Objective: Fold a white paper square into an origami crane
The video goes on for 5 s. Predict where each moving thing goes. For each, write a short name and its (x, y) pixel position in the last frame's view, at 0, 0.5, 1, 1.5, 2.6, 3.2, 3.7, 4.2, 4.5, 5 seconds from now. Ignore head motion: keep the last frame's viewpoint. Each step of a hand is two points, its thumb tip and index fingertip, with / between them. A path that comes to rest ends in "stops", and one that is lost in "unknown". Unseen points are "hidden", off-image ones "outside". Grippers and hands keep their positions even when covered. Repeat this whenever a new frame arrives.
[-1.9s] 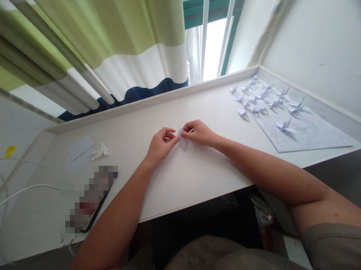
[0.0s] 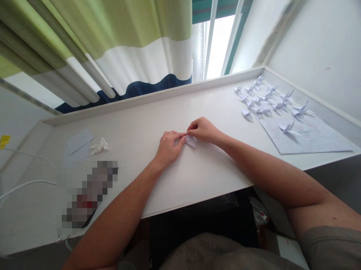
partly folded white origami paper: (190, 141) (185, 139) (185, 141) (186, 135) (178, 129) (182, 130) (181, 133) (179, 128) (180, 130) (181, 131)
left hand: (185, 138)/(189, 136) (186, 134)/(184, 133) (189, 136)/(181, 133) (189, 136)/(187, 136) (179, 124)/(178, 133) (188, 133)/(181, 134) (181, 131)/(182, 131) (177, 128)/(176, 125) (176, 126)/(175, 127) (182, 127)/(178, 129)
right hand: (190, 134)/(188, 135) (183, 129)/(183, 131) (181, 129)/(183, 133) (181, 121)/(185, 127) (180, 135)/(180, 132) (184, 133)/(182, 133) (184, 132)/(180, 133) (182, 125)/(180, 127) (183, 124)/(181, 128) (181, 128)/(181, 130)

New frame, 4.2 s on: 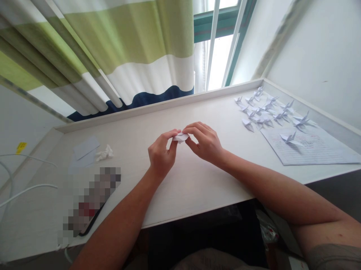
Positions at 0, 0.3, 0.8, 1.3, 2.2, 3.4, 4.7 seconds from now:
partly folded white origami paper: (180, 138) (181, 139) (182, 140) (183, 140) (185, 136) (183, 145) (183, 142)
left hand: (179, 138)/(178, 135) (178, 136)/(177, 136) (183, 137)/(180, 138) (184, 137)/(181, 138) (189, 141)/(184, 138) (184, 140)/(188, 141) (183, 139)/(182, 136)

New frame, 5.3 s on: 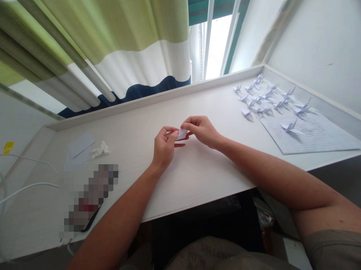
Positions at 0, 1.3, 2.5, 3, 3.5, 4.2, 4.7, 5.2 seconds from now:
left hand: (179, 130)/(177, 132) (181, 127)/(179, 128) (185, 130)/(181, 129) (183, 129)/(180, 133) (186, 131)/(179, 134) (188, 136)/(182, 131) (180, 134)/(181, 132) (176, 132)/(179, 132)
right hand: (182, 126)/(182, 130) (182, 119)/(182, 125) (176, 130)/(182, 133) (178, 129)/(180, 133) (179, 125)/(181, 133) (186, 132)/(182, 129) (179, 132)/(180, 133) (178, 135)/(180, 137)

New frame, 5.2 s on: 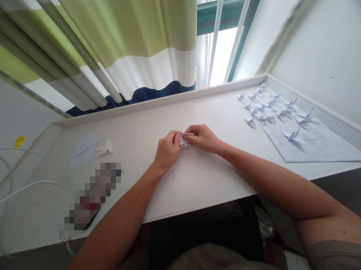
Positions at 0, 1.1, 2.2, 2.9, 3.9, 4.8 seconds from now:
partly folded white origami paper: (185, 139) (180, 130) (182, 135) (185, 139) (186, 139) (187, 135)
left hand: (180, 135)/(183, 135) (179, 129)/(178, 128) (180, 129)/(179, 133) (183, 133)/(183, 136) (185, 134)/(183, 136) (185, 132)/(182, 133)

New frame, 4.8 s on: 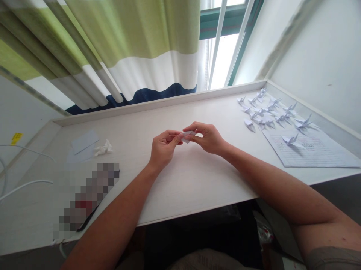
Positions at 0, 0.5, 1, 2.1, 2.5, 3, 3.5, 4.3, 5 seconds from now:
partly folded white origami paper: (187, 137) (187, 138) (188, 140) (187, 149) (186, 150) (183, 148) (183, 148) (183, 145) (183, 145)
left hand: (185, 134)/(182, 135) (185, 135)/(183, 138) (187, 135)/(183, 139) (182, 143)/(181, 146) (182, 144)/(180, 144) (172, 150)/(178, 142) (174, 148)/(178, 142) (181, 150)/(183, 142) (179, 146)/(184, 143)
right hand: (183, 137)/(182, 135) (182, 137)/(184, 137) (184, 131)/(187, 139) (187, 142)/(188, 142) (187, 154)/(185, 153) (186, 153)/(187, 153) (186, 151)/(188, 155) (186, 151)/(188, 152) (185, 149)/(188, 151)

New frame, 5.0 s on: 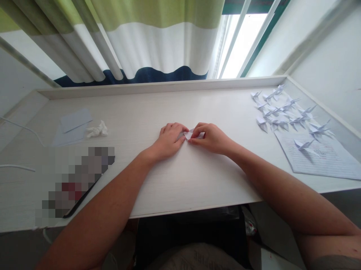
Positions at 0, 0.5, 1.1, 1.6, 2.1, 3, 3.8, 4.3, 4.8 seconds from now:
partly folded white origami paper: (188, 136) (186, 138) (187, 138) (189, 138) (191, 138) (191, 139) (193, 140) stops
left hand: (184, 137)/(189, 134) (184, 138)/(188, 132) (184, 138)/(183, 137) (186, 137)/(190, 138) (184, 137)/(190, 141) (191, 147)/(192, 144) (190, 144)/(193, 147) (191, 141)/(193, 144) (189, 141)/(192, 144)
right hand: (190, 141)/(192, 143) (190, 136)/(193, 139) (190, 142)/(194, 142) (194, 139)/(191, 143) (201, 139)/(193, 141) (197, 142)/(192, 145) (198, 147)/(198, 149) (198, 143)/(197, 143) (199, 138)/(197, 136)

